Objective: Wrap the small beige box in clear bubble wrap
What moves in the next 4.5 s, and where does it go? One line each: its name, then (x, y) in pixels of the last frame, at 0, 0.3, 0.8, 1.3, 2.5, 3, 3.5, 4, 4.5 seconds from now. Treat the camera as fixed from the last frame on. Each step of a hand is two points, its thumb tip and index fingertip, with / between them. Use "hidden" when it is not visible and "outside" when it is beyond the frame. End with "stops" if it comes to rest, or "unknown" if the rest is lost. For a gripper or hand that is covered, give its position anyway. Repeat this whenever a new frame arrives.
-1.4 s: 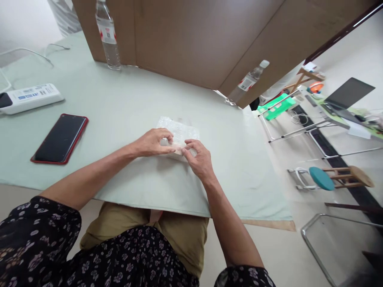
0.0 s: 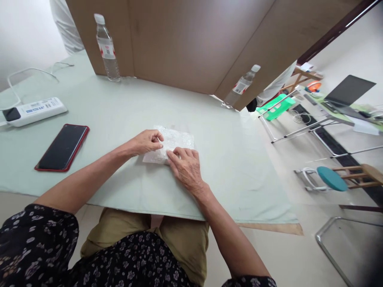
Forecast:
clear bubble wrap sheet: (169, 146) (169, 146) (170, 146) (177, 143) (181, 147) (177, 145) (178, 144) (176, 146) (176, 147)
left hand: (164, 147)/(163, 143) (153, 147)/(146, 144) (156, 150)/(150, 151) (164, 149)/(161, 147) (172, 155)/(173, 152) (173, 157)/(175, 155) (172, 157)/(175, 156) (173, 155)/(174, 152) (174, 156)/(179, 144)
right hand: (169, 159)/(167, 153) (168, 157)/(167, 153) (166, 158)/(167, 155) (168, 160)/(170, 158) (185, 153)/(194, 141) (178, 151)/(185, 137) (180, 152)/(179, 139) (183, 152)/(184, 139) (183, 145)/(181, 132)

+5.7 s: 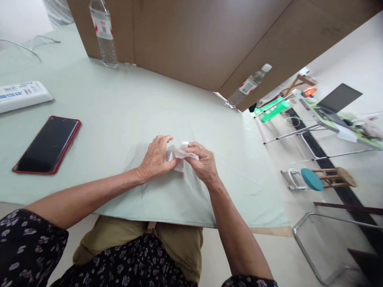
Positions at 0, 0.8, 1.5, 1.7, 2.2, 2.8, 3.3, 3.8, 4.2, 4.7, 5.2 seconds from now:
small beige box: (178, 162) (177, 157) (175, 160) (174, 162) (175, 162) (175, 161) (172, 158) (171, 153) stops
clear bubble wrap sheet: (180, 154) (178, 154) (175, 157) (174, 158) (175, 158) (174, 159) (171, 157) (169, 153) (168, 153) (171, 154) (172, 153)
left hand: (176, 158)/(174, 141) (171, 162)/(176, 152) (175, 162)/(179, 151) (175, 164)/(180, 153) (176, 162)/(179, 155) (175, 158)/(179, 153) (174, 151)/(175, 150) (170, 148)/(172, 145) (164, 146)/(168, 147) (167, 150)/(171, 149) (167, 150)/(172, 148)
right hand: (182, 153)/(179, 153) (181, 149)/(177, 149) (184, 151)/(178, 152) (183, 150)/(179, 154) (177, 152)/(178, 150) (179, 149)/(177, 150) (179, 150)/(176, 151) (171, 158)/(169, 152) (165, 160)/(167, 149) (166, 160)/(173, 144) (168, 158)/(172, 143)

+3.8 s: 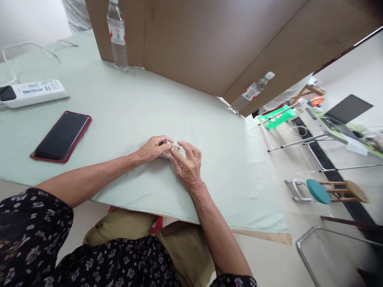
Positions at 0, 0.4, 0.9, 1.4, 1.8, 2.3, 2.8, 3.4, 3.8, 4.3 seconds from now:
right hand: (173, 156)/(171, 150) (167, 157)/(169, 148) (168, 159)/(175, 143) (169, 157)/(174, 143) (170, 157)/(176, 144) (173, 159)/(179, 145) (175, 160)/(185, 143) (184, 155)/(182, 149) (176, 151)/(173, 151) (185, 133)/(183, 135)

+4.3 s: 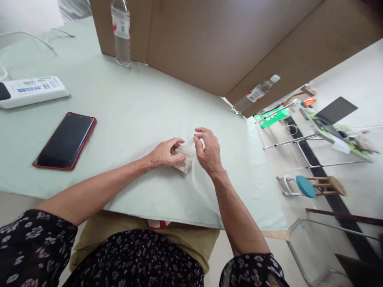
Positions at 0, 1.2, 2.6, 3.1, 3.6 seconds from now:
small beige box: (182, 163) (185, 161) (187, 152) (183, 151) (183, 151)
clear bubble wrap sheet: (185, 156) (190, 148) (187, 147) (181, 153) (181, 152)
left hand: (185, 159)/(185, 144) (178, 139)/(173, 143) (181, 150)/(177, 155) (174, 160)/(181, 141) (174, 160)/(181, 141)
right hand: (196, 138)/(193, 140) (203, 142)/(197, 147) (197, 167)/(193, 167) (214, 226)/(205, 228) (178, 265)/(173, 270)

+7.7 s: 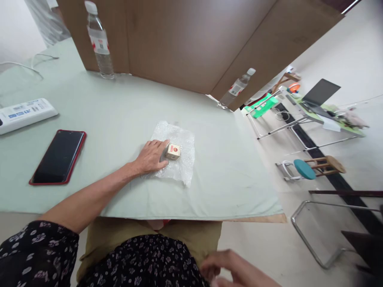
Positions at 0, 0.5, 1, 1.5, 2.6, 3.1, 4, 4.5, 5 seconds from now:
small beige box: (174, 151) (173, 152) (203, 145) (202, 146) (175, 152) stops
clear bubble wrap sheet: (171, 152) (171, 152) (171, 152) (171, 153) (171, 155) (171, 155) (174, 153) (177, 145) (176, 145)
left hand: (165, 161)/(169, 142) (166, 163)/(170, 142) (167, 164)/(170, 145) (166, 162)/(168, 150) (168, 167)/(171, 141) (169, 168)/(171, 142) (167, 173)/(168, 174) (172, 155)/(171, 156) (173, 151)/(168, 153)
right hand: (211, 274)/(200, 261) (173, 159)/(172, 145) (201, 150)/(205, 139) (176, 157)/(174, 150) (176, 160)/(176, 146) (176, 160)/(175, 145) (178, 158)/(179, 144) (183, 160)/(183, 154) (183, 149)/(182, 150)

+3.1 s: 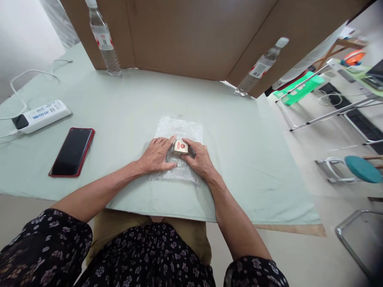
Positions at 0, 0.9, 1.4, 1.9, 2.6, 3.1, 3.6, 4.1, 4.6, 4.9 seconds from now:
clear bubble wrap sheet: (177, 150) (179, 148) (181, 139) (181, 139) (178, 143) (177, 142) (176, 143) (175, 142) (177, 143) (179, 141)
left hand: (174, 163)/(177, 137) (171, 169)/(172, 170) (176, 150)/(175, 151) (177, 145)/(172, 148) (177, 148)/(172, 149) (176, 148)/(171, 149) (166, 149)/(165, 143) (158, 149)/(148, 144) (167, 149)/(162, 148) (167, 148)/(165, 145)
right hand: (183, 155)/(181, 139) (183, 154)/(185, 139) (187, 155)/(189, 148) (189, 144)/(188, 144) (194, 144)/(195, 146) (178, 154)/(176, 152) (173, 157)/(173, 149) stops

